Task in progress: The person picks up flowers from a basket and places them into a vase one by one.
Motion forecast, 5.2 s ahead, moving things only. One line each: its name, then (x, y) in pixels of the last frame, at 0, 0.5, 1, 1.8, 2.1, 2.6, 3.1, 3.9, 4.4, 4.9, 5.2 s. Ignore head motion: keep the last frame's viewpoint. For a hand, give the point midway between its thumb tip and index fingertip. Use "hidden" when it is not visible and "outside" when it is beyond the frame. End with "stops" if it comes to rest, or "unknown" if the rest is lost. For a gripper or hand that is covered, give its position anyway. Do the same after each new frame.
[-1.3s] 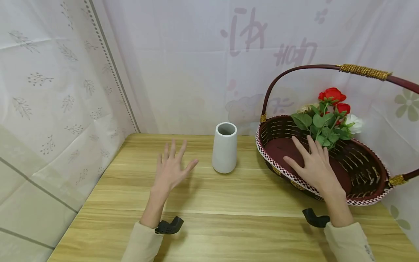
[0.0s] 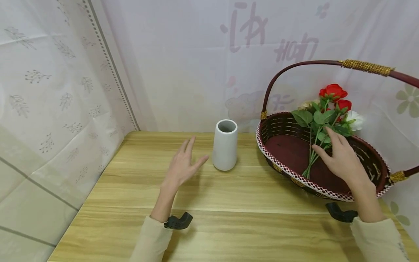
right hand: (317, 135) (323, 133) (327, 131) (333, 127) (331, 128) (327, 131) (322, 134) (322, 134) (324, 132) (328, 126) (326, 124)

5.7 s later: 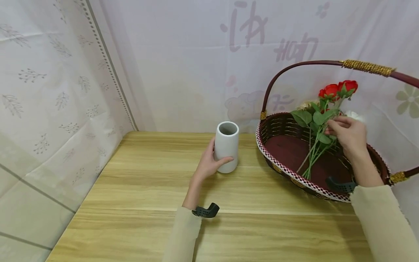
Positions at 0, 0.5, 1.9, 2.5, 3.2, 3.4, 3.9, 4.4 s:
red rosebud with thin stem: (335, 113) (330, 111) (306, 110) (292, 110) (279, 103) (275, 100) (266, 90) (259, 81)
right hand: (326, 120) (324, 117) (296, 125) (283, 127) (272, 120) (269, 117) (261, 108) (254, 98)

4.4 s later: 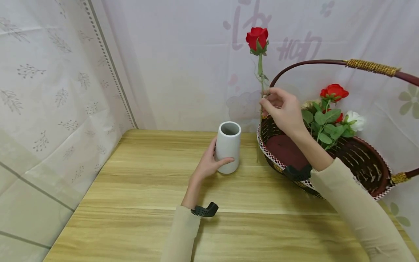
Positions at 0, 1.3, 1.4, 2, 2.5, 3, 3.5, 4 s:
red rosebud with thin stem: (263, 79) (232, 40) (230, 37) (216, 54) (208, 66) (208, 75) (207, 84) (207, 94)
right hand: (256, 97) (228, 59) (227, 58) (217, 73) (212, 85) (211, 94) (211, 102) (211, 111)

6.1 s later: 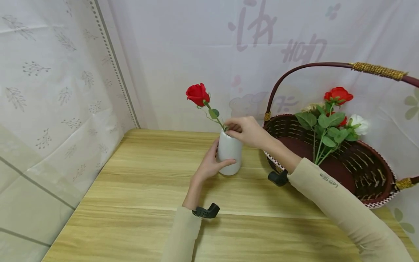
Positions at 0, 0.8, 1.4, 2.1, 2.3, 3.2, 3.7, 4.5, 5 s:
right hand: (220, 130) (223, 128) (227, 127) (236, 130) (239, 130) (265, 127) (280, 121) (307, 110) (317, 110)

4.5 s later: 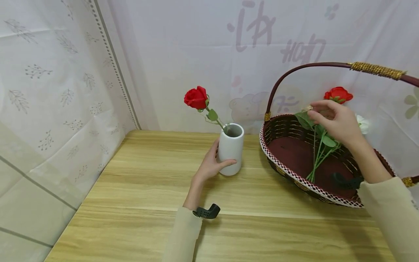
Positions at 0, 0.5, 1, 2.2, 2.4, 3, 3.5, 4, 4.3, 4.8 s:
large open red rose with leafy stem: (329, 118) (329, 118) (329, 118) (329, 118) (329, 118) (329, 118) (329, 119) (331, 118) (334, 115) (337, 107)
right hand: (306, 109) (316, 110) (326, 113) (324, 128) (323, 131) (321, 136) (322, 136) (322, 135) (324, 132) (327, 125)

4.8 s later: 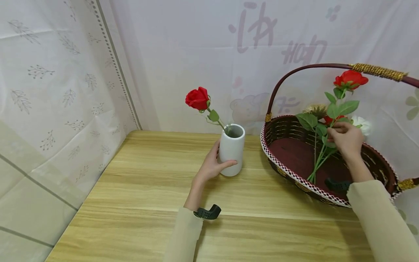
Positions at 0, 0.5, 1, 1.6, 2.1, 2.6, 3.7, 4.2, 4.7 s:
large open red rose with leafy stem: (338, 108) (341, 101) (346, 98) (340, 95) (328, 99) (316, 106) (296, 114) (289, 109) (279, 90)
right hand: (328, 126) (329, 119) (332, 113) (324, 112) (312, 117) (302, 126) (285, 137) (278, 133) (270, 117)

